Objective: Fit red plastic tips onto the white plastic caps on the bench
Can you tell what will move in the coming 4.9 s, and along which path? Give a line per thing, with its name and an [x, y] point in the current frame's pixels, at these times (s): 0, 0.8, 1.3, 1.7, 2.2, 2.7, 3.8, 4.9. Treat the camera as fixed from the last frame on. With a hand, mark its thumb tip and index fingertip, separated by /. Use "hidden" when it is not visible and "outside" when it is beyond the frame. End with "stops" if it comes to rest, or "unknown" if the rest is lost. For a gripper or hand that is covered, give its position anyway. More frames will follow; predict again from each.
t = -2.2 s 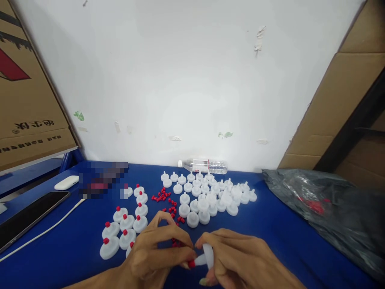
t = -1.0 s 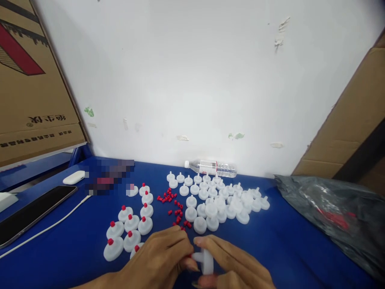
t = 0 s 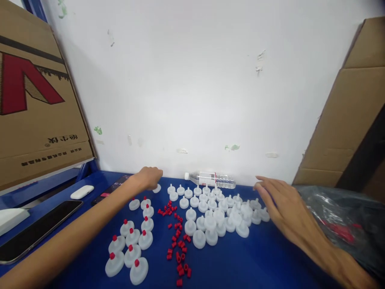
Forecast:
white plastic spout cap: [171, 212] [156, 193] stops
white plastic spout cap: [171, 190] [172, 179] [229, 226] [229, 223] [227, 224] [227, 225] [228, 233] [165, 189]
small red plastic tip: [167, 212] [155, 187] stops
right hand: [257, 191]/[252, 186] [248, 210]/[241, 202] [231, 234]/[224, 215] [231, 231]/[226, 214] [231, 232]/[224, 213] [231, 232]/[225, 213] [233, 240]/[225, 222] [227, 234]/[215, 222]

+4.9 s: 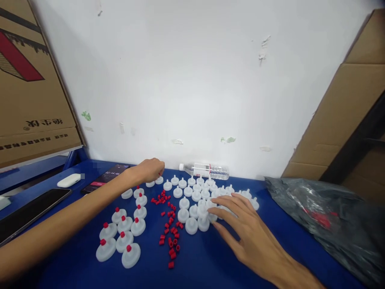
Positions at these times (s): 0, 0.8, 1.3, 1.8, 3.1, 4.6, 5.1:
white plastic spout cap: [167, 185] [213, 215] [216, 220] [217, 224] [216, 218] [173, 184] hidden
left hand: [164, 176]/[161, 172] [206, 210]/[207, 213] [177, 267]/[176, 270] [175, 226]/[181, 233] unknown
right hand: [219, 222]/[208, 211] [214, 234]/[212, 206] [215, 227]/[211, 213] [217, 231]/[208, 217] [216, 225]/[209, 213] [222, 219]/[211, 206] [222, 221]/[209, 212]

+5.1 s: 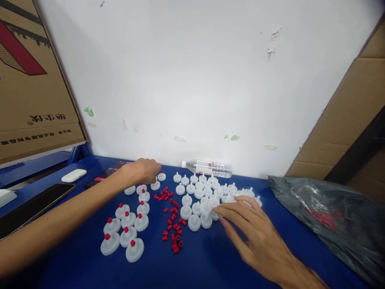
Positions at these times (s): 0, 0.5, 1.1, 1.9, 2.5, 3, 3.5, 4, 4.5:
white plastic spout cap: [180, 189] [180, 187] [225, 218] [225, 215] [225, 217] [225, 217] [223, 218] [225, 213] [230, 212]
small red plastic tip: hidden hidden hidden hidden hidden hidden [209, 208] [213, 205] [216, 205]
right hand: [227, 219]/[213, 209] [227, 219]/[215, 211] [221, 225]/[219, 203] [221, 220]/[217, 207] [221, 221]/[216, 207] [221, 221]/[216, 208] [219, 222]/[217, 210] [221, 219]/[223, 207] [227, 218]/[226, 206]

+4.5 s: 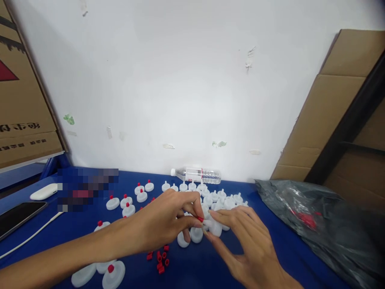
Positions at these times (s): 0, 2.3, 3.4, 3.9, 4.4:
white plastic spout cap: [214, 226] [156, 194] [158, 191] stops
white plastic spout cap: [165, 187] [165, 187] [210, 242] [209, 246] [215, 248]
small red plastic tip: [200, 219] hidden [158, 185] stops
left hand: [204, 223]/[200, 224] [164, 182]/[165, 184] [167, 246]/[169, 250] unknown

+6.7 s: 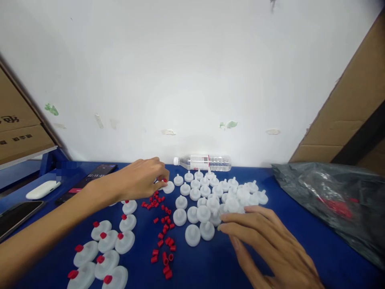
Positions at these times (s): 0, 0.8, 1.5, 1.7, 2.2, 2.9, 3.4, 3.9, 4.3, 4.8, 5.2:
white plastic spout cap: [179, 180] [179, 180] [205, 203] [223, 235] [221, 229] [220, 231] [219, 235] [224, 233] [225, 238] stops
left hand: [165, 181]/[163, 185] [172, 178]/[184, 174] [191, 198]/[213, 197] [204, 228]/[240, 229] unknown
right hand: [244, 235]/[222, 230] [242, 237]/[222, 240] [229, 243]/[230, 201] [231, 243]/[225, 217] [228, 237]/[222, 218] [226, 239]/[220, 223] [228, 242]/[216, 223] [232, 241]/[221, 224] [231, 245]/[221, 224] [234, 243]/[222, 223] [233, 246]/[219, 225]

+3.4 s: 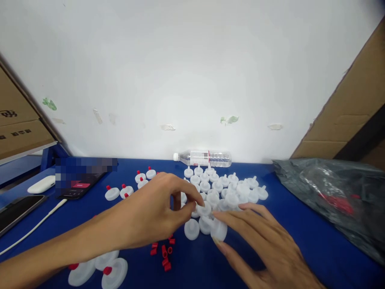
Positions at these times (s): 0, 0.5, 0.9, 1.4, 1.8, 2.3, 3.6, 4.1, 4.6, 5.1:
white plastic spout cap: [218, 229] [222, 227] [224, 233] [223, 231] [222, 234] [175, 170] [173, 176] stops
white plastic spout cap: [184, 184] [184, 184] [184, 184] [184, 184] [184, 184] [184, 184] [224, 235] [222, 227] stops
small red plastic tip: [196, 204] hidden hidden hidden hidden [170, 167] [172, 171] stops
left hand: [196, 207]/[202, 214] [213, 218]/[213, 221] [206, 216]/[201, 240] [205, 219]/[203, 242] [208, 223]/[202, 248] [169, 168]/[171, 169] [205, 218]/[222, 229] unknown
right hand: [226, 236]/[215, 218] [231, 235]/[219, 218] [230, 239]/[220, 219] [232, 237]/[221, 217] [232, 240]/[218, 220] [240, 228]/[223, 206] [227, 241]/[222, 215] [229, 236]/[218, 216] stops

